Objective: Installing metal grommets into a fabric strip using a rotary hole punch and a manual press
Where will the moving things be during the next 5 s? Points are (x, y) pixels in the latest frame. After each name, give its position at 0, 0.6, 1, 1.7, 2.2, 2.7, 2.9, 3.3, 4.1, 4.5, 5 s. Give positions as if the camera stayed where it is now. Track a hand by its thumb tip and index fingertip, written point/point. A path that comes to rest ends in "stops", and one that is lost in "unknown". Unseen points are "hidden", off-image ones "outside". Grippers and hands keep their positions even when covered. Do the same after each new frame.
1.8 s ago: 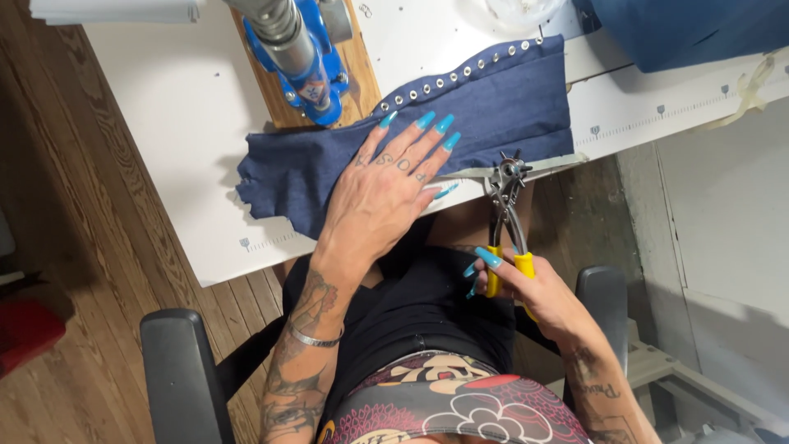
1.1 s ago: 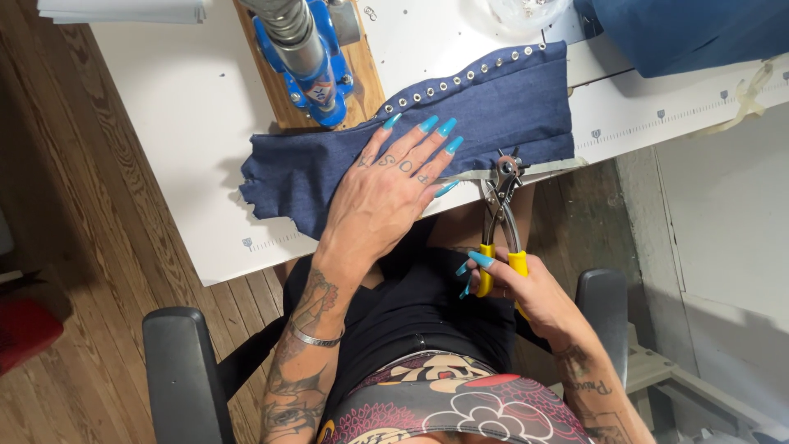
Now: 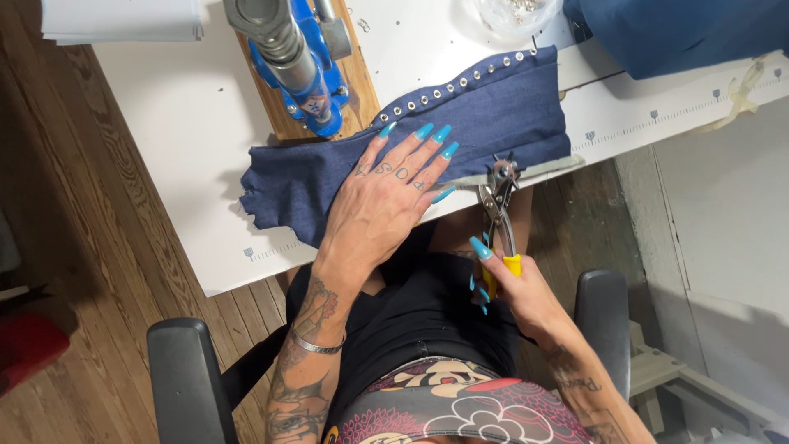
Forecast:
navy fabric strip with grommets: (423, 147) (421, 147) (421, 150) (420, 149) (421, 148) (421, 148) (422, 148) (425, 145) (442, 202) (448, 215) (418, 157)
yellow-handled rotary hole punch: (498, 227) (494, 229) (488, 231) (482, 229) (485, 230) (484, 229) (483, 228) (486, 226) (526, 276) (540, 278) (582, 223)
left hand: (437, 192)/(447, 156) (434, 188)/(446, 157) (433, 189)/(448, 158) (431, 189)/(447, 158) (432, 188)/(447, 156) (432, 189)/(447, 156) (433, 190)/(448, 156) (441, 197)/(456, 158) (457, 230)/(452, 223) (414, 238)/(421, 213) (356, 206)/(336, 169)
right hand: (481, 254)/(490, 278) (473, 268)/(458, 269) (476, 271)/(455, 272) (472, 268)/(453, 273) (474, 268)/(453, 271) (472, 265)/(451, 276) (472, 263)/(459, 278) (473, 262)/(462, 284) (505, 310)/(500, 341) (520, 311)/(534, 342) (537, 269)/(521, 296)

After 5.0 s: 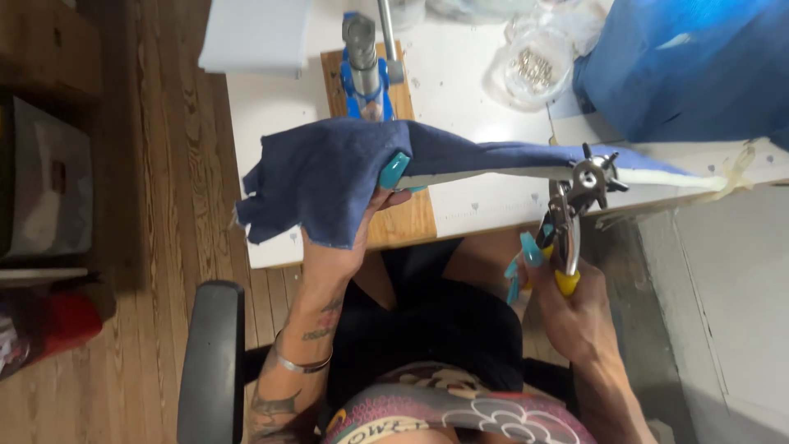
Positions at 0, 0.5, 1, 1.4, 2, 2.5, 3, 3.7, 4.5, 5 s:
navy fabric strip with grommets: (444, 158) (454, 192) (461, 173) (456, 175) (455, 172) (452, 172) (451, 170) (451, 169) (456, 175) (459, 176)
yellow-handled rotary hole punch: (567, 224) (506, 261) (499, 252) (486, 230) (508, 270) (512, 260) (492, 250) (482, 256) (507, 247) (499, 250)
left hand: (393, 184)/(383, 162) (397, 214)/(383, 253) (412, 203)/(397, 236) (412, 203)/(393, 238) (408, 199)/(395, 233) (405, 195)/(403, 231) (405, 194)/(400, 234) (406, 190)/(400, 229) (404, 205)/(388, 236) (407, 205)/(398, 239)
right hand: (528, 258)/(515, 286) (484, 284)/(486, 311) (485, 287)/(484, 315) (483, 258)/(490, 286) (505, 310)/(484, 308) (505, 309)/(487, 297) (487, 298)/(464, 282) (473, 303)/(463, 290) (492, 284)/(472, 270) (487, 288)/(469, 275)

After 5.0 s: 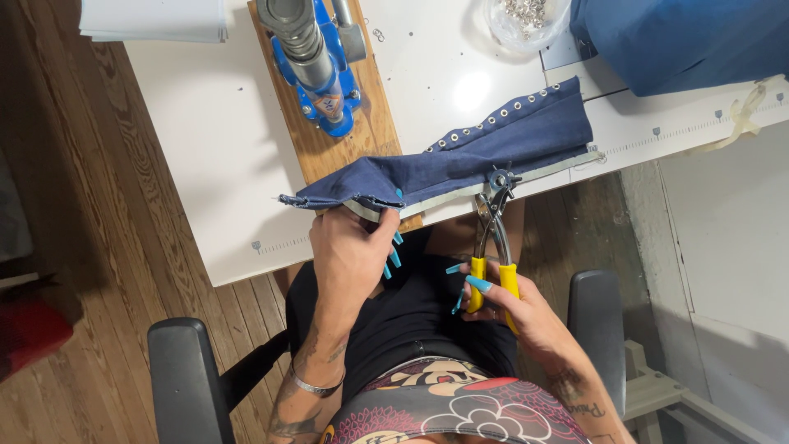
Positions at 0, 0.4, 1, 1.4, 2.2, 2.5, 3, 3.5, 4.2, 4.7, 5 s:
yellow-handled rotary hole punch: (493, 239) (492, 239) (492, 244) (481, 247) (482, 246) (480, 250) (470, 251) (471, 250) (460, 255) stops
right hand: (484, 287)/(461, 268) (481, 283)/(459, 273) (474, 273)/(461, 284) (465, 279)/(450, 277) (462, 272)/(452, 289) (463, 281)/(446, 287) (458, 283)/(440, 287) (455, 278)/(446, 297) (446, 288)/(433, 295) (448, 283)/(438, 299) (443, 284)/(437, 304)

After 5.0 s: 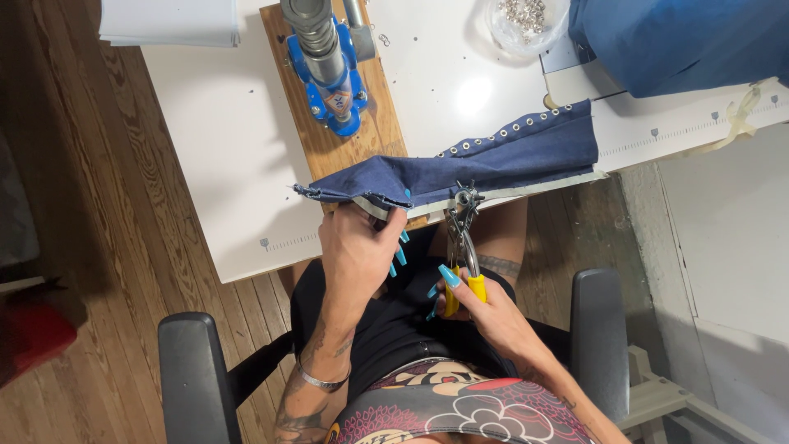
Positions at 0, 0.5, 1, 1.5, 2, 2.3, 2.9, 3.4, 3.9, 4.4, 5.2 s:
navy fabric strip with grommets: (454, 171) (456, 172) (474, 169) (473, 154) (473, 160) (474, 158) (476, 160) (477, 164) (478, 161) stops
yellow-handled rotary hole punch: (462, 249) (467, 249) (484, 241) (486, 233) (478, 240) (477, 240) (479, 240) (475, 249) stops
left hand: (397, 208)/(393, 244) (398, 209)/(393, 244) (397, 200)/(401, 222) (397, 236)/(415, 247) (400, 240)/(419, 249) (400, 243)/(418, 251) (402, 244)/(418, 253) (401, 243)/(415, 252) (402, 242)/(417, 250) (405, 243)/(421, 250) (411, 234)/(424, 249)
right hand: (446, 278)/(440, 298) (453, 275)/(452, 300) (467, 267)/(464, 289) (465, 260)/(460, 279) (464, 275)/(456, 287) (466, 271)/(458, 287) (466, 266)/(464, 293) (451, 278)/(448, 299) (449, 273)/(451, 298) (452, 271)/(456, 299) (448, 288)/(448, 299)

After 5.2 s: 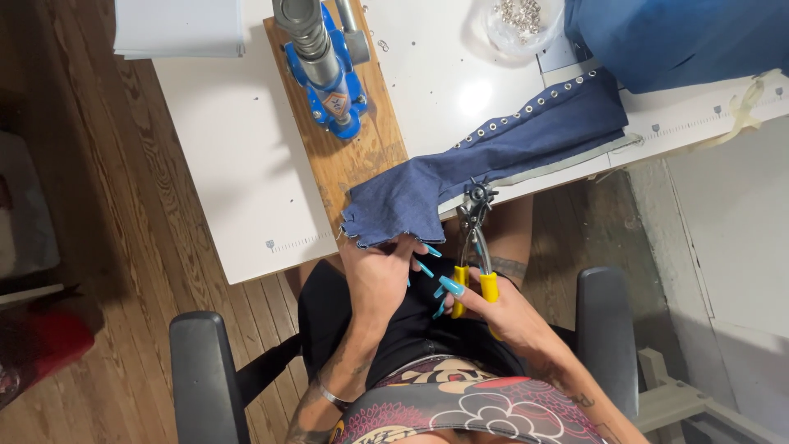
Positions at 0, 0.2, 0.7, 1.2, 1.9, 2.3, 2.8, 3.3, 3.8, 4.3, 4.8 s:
navy fabric strip with grommets: (481, 159) (482, 160) (480, 160) (479, 161) (474, 183) (474, 175) (497, 157) (499, 150) stops
left hand: (412, 231)/(424, 245) (415, 232)/(430, 243) (414, 232)/(431, 242) (414, 234)/(430, 242) (417, 233)/(423, 214) (393, 207)/(394, 186) (392, 206)/(403, 180) (396, 192)/(406, 168) stops
right hand: (450, 284)/(451, 295) (448, 281)/(449, 297) (451, 276)/(448, 298) (457, 277)/(461, 304) (460, 273)/(460, 295) (460, 271)/(457, 294) (464, 272)/(460, 291) (454, 280)/(449, 290) stops

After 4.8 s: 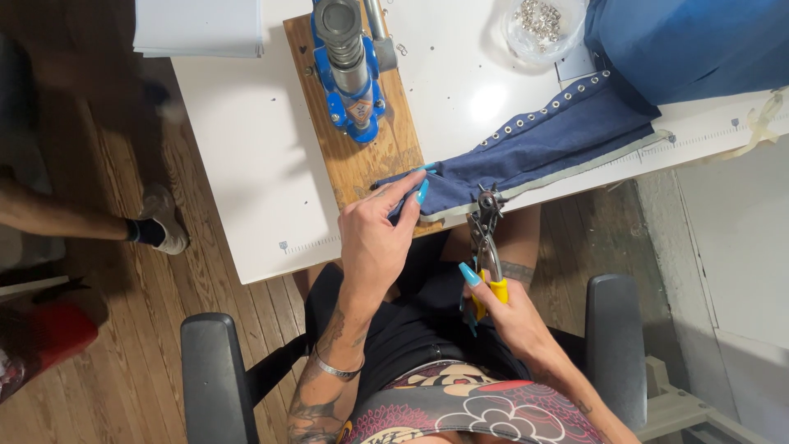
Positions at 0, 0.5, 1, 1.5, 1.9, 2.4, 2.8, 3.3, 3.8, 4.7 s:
yellow-handled rotary hole punch: (486, 254) (478, 258) (474, 257) (473, 258) (476, 258) (471, 262) (464, 262) (462, 262) (463, 261) (461, 270)
right hand: (470, 282)/(467, 303) (449, 289)/(452, 307) (455, 289)/(452, 309) (456, 288)/(452, 311) (461, 287)/(460, 308) (451, 292)/(448, 320) (447, 295)/(446, 327) (450, 297)/(449, 323) (452, 291)/(449, 314) (448, 305)/(448, 333)

